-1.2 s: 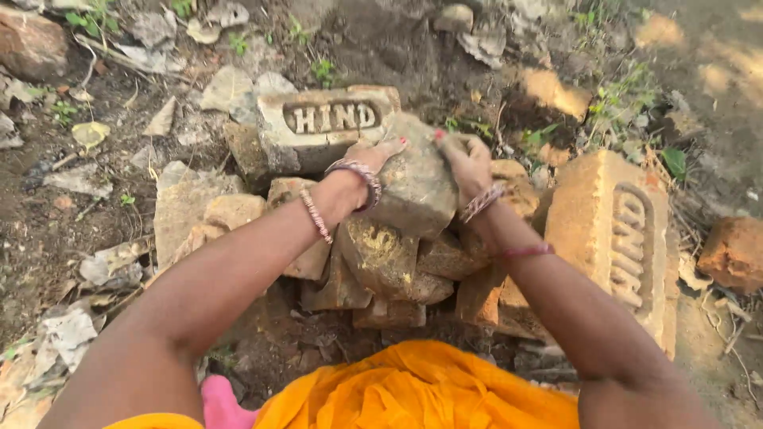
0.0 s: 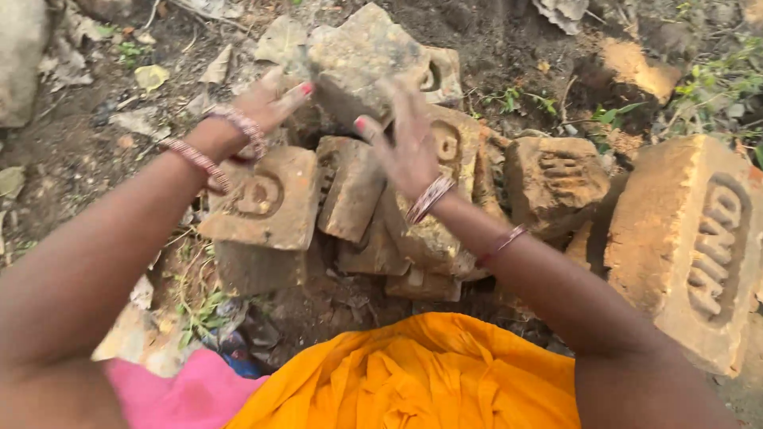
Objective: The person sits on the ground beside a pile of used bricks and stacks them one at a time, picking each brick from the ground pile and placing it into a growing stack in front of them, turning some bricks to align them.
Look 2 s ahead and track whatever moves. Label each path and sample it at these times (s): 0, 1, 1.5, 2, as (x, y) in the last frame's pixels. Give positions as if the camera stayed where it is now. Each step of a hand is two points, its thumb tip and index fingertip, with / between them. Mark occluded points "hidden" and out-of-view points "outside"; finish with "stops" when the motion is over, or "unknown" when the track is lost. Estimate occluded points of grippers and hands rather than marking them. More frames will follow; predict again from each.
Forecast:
tan half brick with stamped letter: (262, 198) (256, 141) (269, 139) (271, 151)
left hand: (308, 93)/(283, 70) (248, 100)/(257, 124) (257, 134)/(252, 113) (219, 70)/(211, 58)
right hand: (359, 125)/(385, 79) (264, 88)/(272, 69) (247, 145)/(251, 115) (294, 161)/(330, 104)

